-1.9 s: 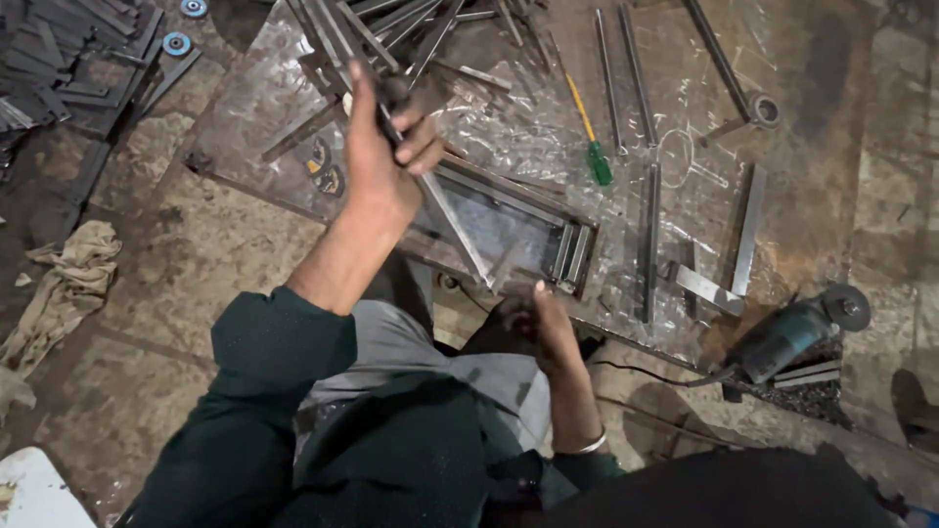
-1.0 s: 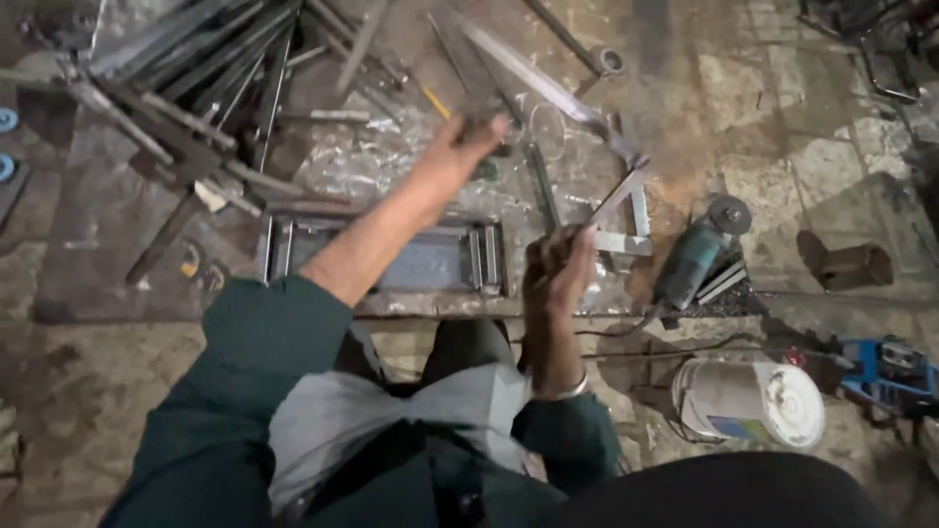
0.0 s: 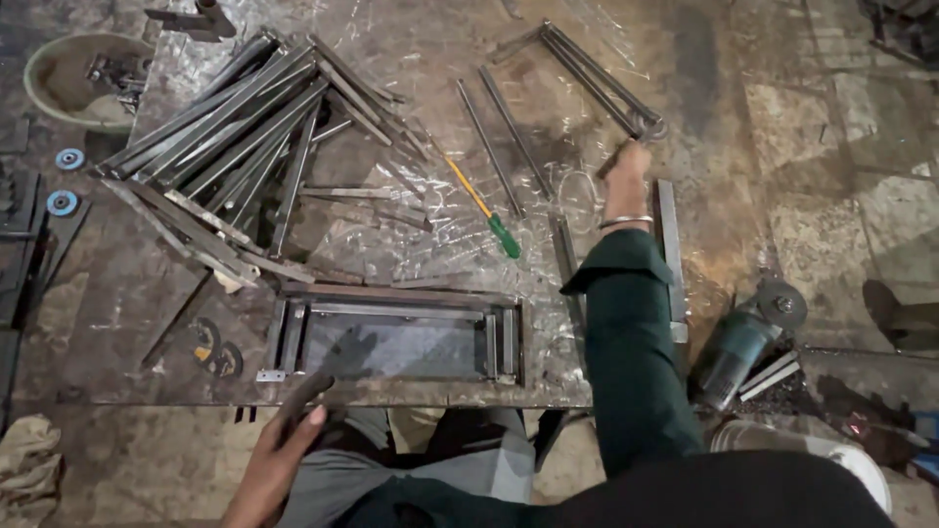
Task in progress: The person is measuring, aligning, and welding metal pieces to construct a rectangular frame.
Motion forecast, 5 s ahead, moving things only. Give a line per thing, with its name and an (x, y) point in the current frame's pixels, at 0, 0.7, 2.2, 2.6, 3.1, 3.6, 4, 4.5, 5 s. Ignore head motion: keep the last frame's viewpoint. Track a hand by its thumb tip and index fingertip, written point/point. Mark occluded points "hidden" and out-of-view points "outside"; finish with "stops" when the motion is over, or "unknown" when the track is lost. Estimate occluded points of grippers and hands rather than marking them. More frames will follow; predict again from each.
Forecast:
U-shaped steel frame: (590, 85) (556, 111) stops
straight steel bar: (563, 264) (563, 264) (557, 204) (511, 186) (496, 216) stops
left hand: (317, 411)/(323, 382) (290, 387)/(290, 372) (264, 338)/(233, 319) (265, 343)/(235, 322) (266, 339)/(232, 321) (258, 343)/(229, 329) (258, 333)/(233, 318) (245, 332)/(221, 318) (57, 251)/(50, 260)
right hand: (635, 147)/(629, 151) (486, 356)/(489, 354) (565, 261)/(579, 265) (533, 231)/(548, 225) (531, 277)/(559, 262) (520, 336)/(544, 323) (524, 330)/(546, 325) (525, 330)/(545, 325) (441, 240)/(453, 223)

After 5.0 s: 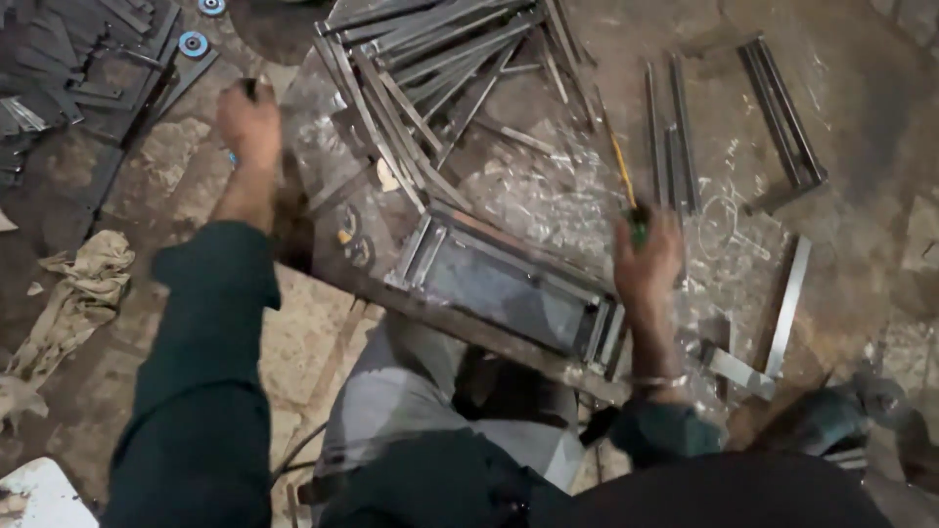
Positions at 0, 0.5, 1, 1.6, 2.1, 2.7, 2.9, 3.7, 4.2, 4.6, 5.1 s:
bunch of U-shaped steel frames: (462, 44) (438, 69) (461, 77) outside outside stops
bunch of U-shaped steel frames: hidden hidden (466, 174) (466, 174) (466, 174) (476, 96) outside outside stops
bunch of U-shaped steel frames: hidden hidden hidden hidden hidden hidden (434, 123) (434, 123) (444, 122) outside outside
left hand: (265, 79)/(254, 84) (266, 112)/(263, 141) (268, 148)/(264, 177) (270, 151)/(262, 182) (274, 127)/(263, 160) (274, 130)/(266, 166) (279, 135)/(272, 172) (271, 136)/(265, 171) (269, 134)/(262, 172) (266, 138)/(258, 176) (276, 137)/(269, 174)
right hand: (619, 222)/(639, 210) (481, 70)/(464, 38) (521, 96)/(505, 73) outside outside (514, 80)/(513, 63) outside (494, 99)/(478, 91) (466, 134)/(455, 122) (493, 10)/outside unknown

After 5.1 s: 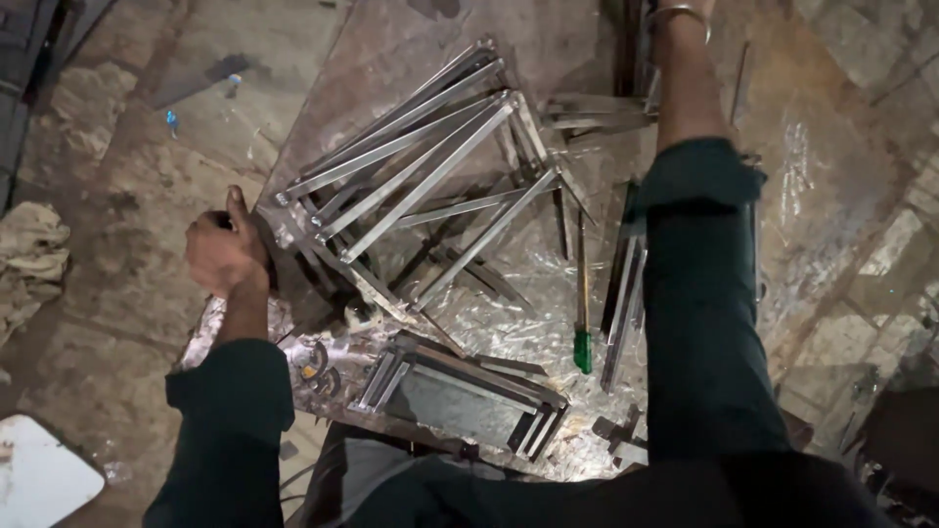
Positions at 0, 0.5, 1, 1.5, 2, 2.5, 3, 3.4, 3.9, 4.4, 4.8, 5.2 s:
bunch of U-shaped steel frames: (582, 93) (629, 65) (671, 40) (671, 40) (671, 40) (671, 40) (671, 40) (671, 40) (671, 40) (671, 40) hidden hidden
pair of U-shaped steel frames: (484, 238) (484, 238) (486, 231) (447, 199) (754, 27) (788, 38) (736, 43) (695, 33) (695, 33) (695, 33) hidden hidden
bunch of U-shaped steel frames: (411, 164) (411, 164) (411, 164) (411, 164) (411, 164) (411, 164) (411, 164) (396, 131) (421, 166) outside (732, 20) (714, 43)
left hand: (238, 192)/(226, 224) (232, 189)/(220, 223) (239, 179)/(228, 210) (247, 184)/(234, 214) (246, 187)/(233, 218) (241, 196)/(225, 226) (233, 174)/(222, 206) (225, 164)/(212, 195) (218, 176)/(206, 209) (213, 173)/(201, 209) (213, 166)/(200, 198) (211, 151)/(202, 188)

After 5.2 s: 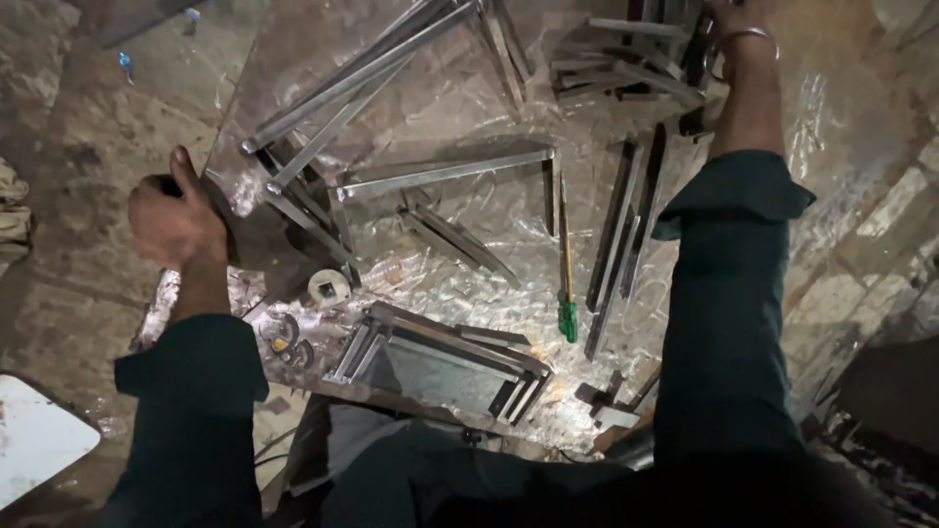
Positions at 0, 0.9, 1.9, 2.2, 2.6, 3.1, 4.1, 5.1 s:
bunch of U-shaped steel frames: (704, 29) (671, 22) (671, 22) hidden hidden hidden hidden hidden
pair of U-shaped steel frames: (445, 173) (415, 177) (456, 78) outside outside (689, 8) stops
bunch of U-shaped steel frames: (352, 70) (352, 70) (352, 70) (352, 70) (352, 70) (352, 70) (375, 102) outside
left hand: (182, 150)/(175, 190) (187, 158)/(178, 192) (187, 179)/(176, 214) (192, 173)/(183, 209) (207, 170)/(197, 200) (203, 169)/(193, 201) (200, 165)/(188, 197) (212, 165)/(201, 196)
right hand: (708, 2)/(716, 9) (445, 171)/(430, 159) (476, 83)/(466, 53) outside outside (642, 6)/outside (393, 93)/(374, 83) outside

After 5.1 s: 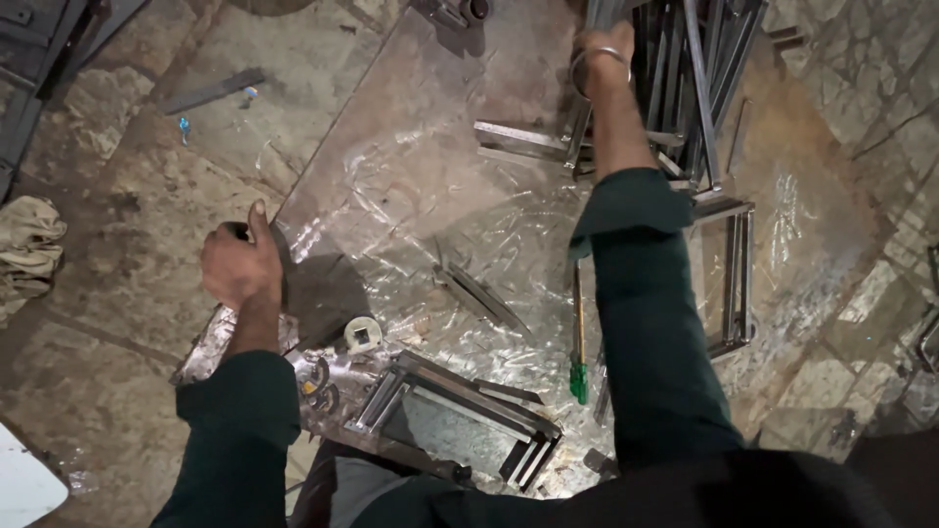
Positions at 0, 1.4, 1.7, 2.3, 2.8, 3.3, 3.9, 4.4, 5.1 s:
bunch of U-shaped steel frames: (594, 59) (625, 155) stops
right hand: (579, 34)/(604, 25) (636, 422)/(689, 403) outside outside outside outside outside (491, 496)/(482, 495) (584, 518)/(587, 515)

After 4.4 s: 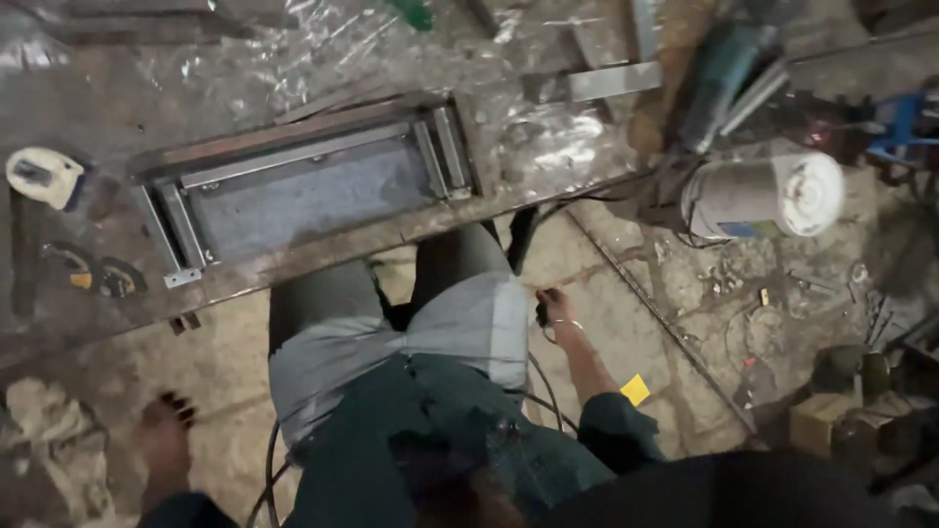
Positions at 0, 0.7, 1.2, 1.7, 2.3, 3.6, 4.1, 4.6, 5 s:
right hand: (545, 285)/(540, 291) (552, 225)/(562, 220) (544, 241)/(551, 237) (481, 219)/(490, 189) (494, 235)/(498, 220) (500, 207)/(532, 149) (457, 250)/(464, 232) (441, 250)/(444, 234) (431, 259)/(434, 242)

